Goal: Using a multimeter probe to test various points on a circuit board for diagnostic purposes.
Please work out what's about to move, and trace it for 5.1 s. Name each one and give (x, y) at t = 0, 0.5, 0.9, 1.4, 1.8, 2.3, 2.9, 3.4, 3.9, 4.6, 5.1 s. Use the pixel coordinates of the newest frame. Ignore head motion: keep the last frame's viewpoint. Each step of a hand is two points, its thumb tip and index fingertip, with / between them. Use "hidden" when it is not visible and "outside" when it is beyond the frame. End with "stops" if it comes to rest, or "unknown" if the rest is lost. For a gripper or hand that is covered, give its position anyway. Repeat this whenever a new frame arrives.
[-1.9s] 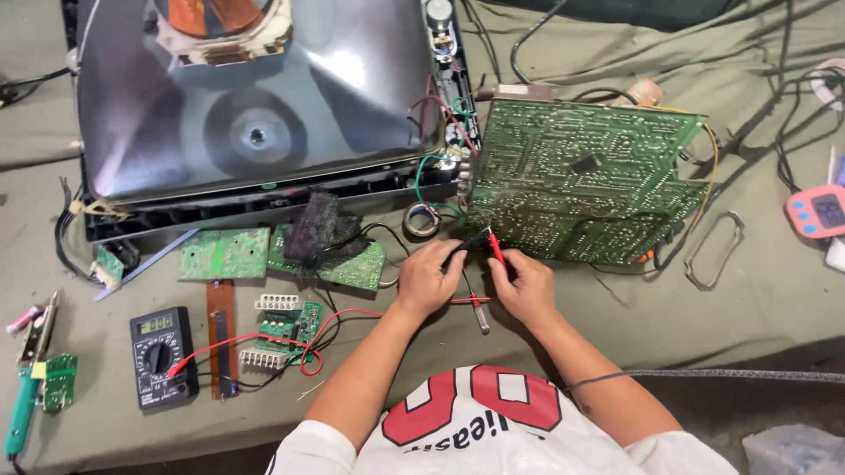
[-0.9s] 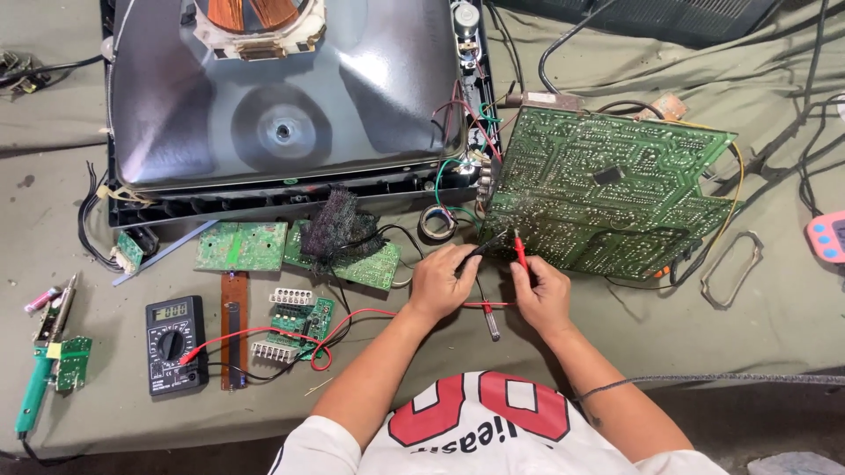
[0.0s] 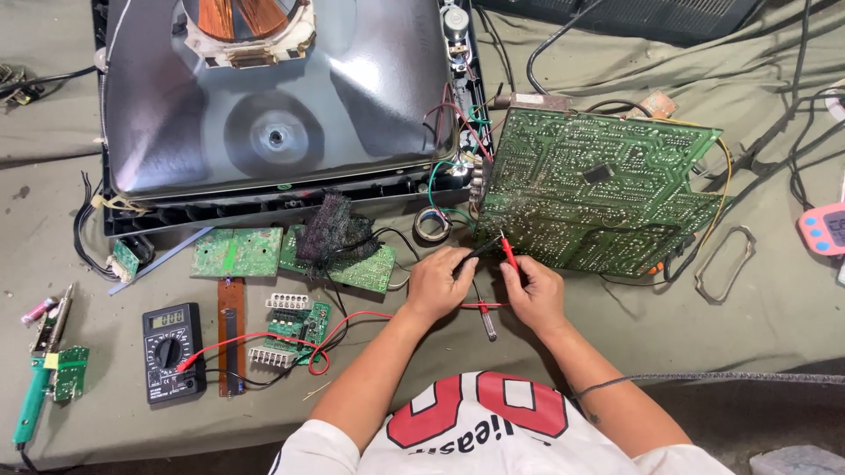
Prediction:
red multimeter probe: (510, 256) (509, 256) (508, 256) (512, 255) (512, 256) (513, 256) (516, 252) (522, 246) (523, 262) stops
right hand: (504, 264)/(504, 269) (505, 264)/(505, 270) (504, 264)/(505, 267) (507, 263)/(508, 269) (508, 263)/(509, 268) (508, 263)/(509, 267) (511, 262)/(512, 265) (515, 260)/(519, 264) (516, 269)/(524, 276) stops

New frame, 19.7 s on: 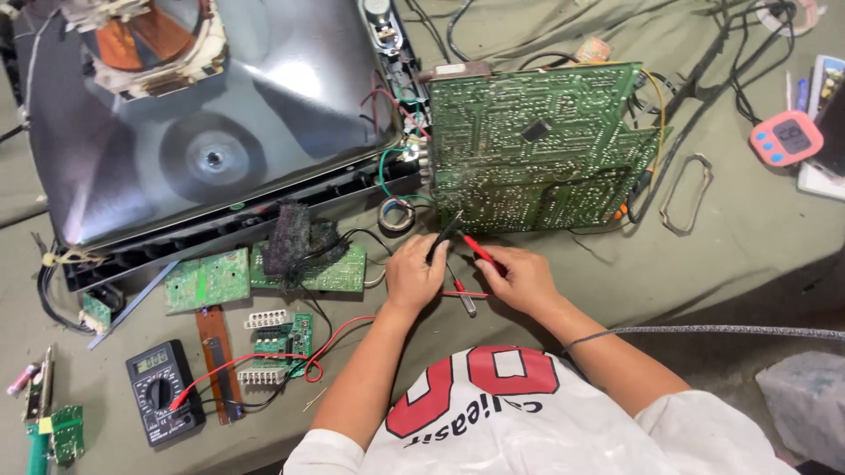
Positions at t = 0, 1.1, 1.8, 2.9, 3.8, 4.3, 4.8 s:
red multimeter probe: (478, 249) (478, 268) (455, 253) (460, 259) (465, 255) (472, 263) (471, 263)
black multimeter probe: (441, 237) (460, 266) (437, 248) (453, 259) stops
left hand: (443, 242)/(444, 239) (474, 266)/(479, 255) (445, 248)/(457, 250) (463, 262)/(465, 267) (466, 258)/(471, 256) stops
right hand: (480, 261)/(479, 251) (476, 285)/(468, 262) (476, 254)/(472, 220) (345, 436)/(472, 399) unknown

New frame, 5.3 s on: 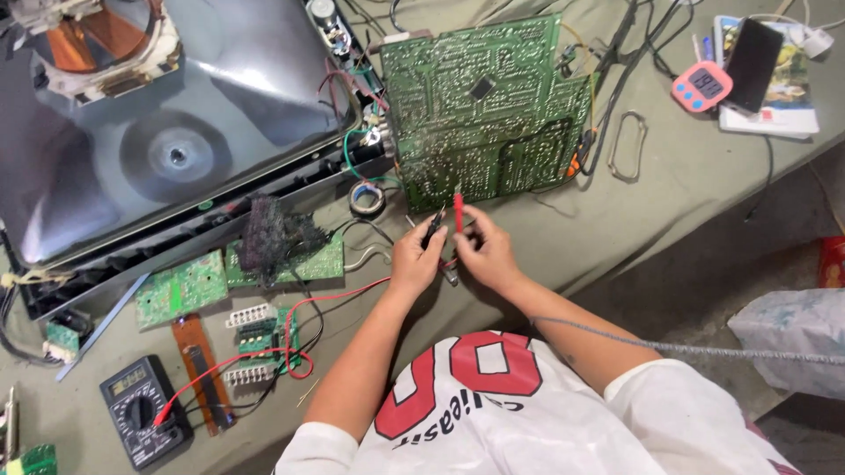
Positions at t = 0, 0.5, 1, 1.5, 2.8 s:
red multimeter probe: (459, 215) (454, 212) (448, 223) (444, 230) (453, 232)
black multimeter probe: (432, 230) (408, 218) (404, 219) (408, 221) (413, 225)
left hand: (441, 229)/(441, 215) (413, 222)/(413, 202) (408, 223)/(406, 202) (412, 225)/(411, 206) (414, 231)/(410, 220)
right hand: (458, 236)/(461, 208) (456, 232)/(454, 209) stops

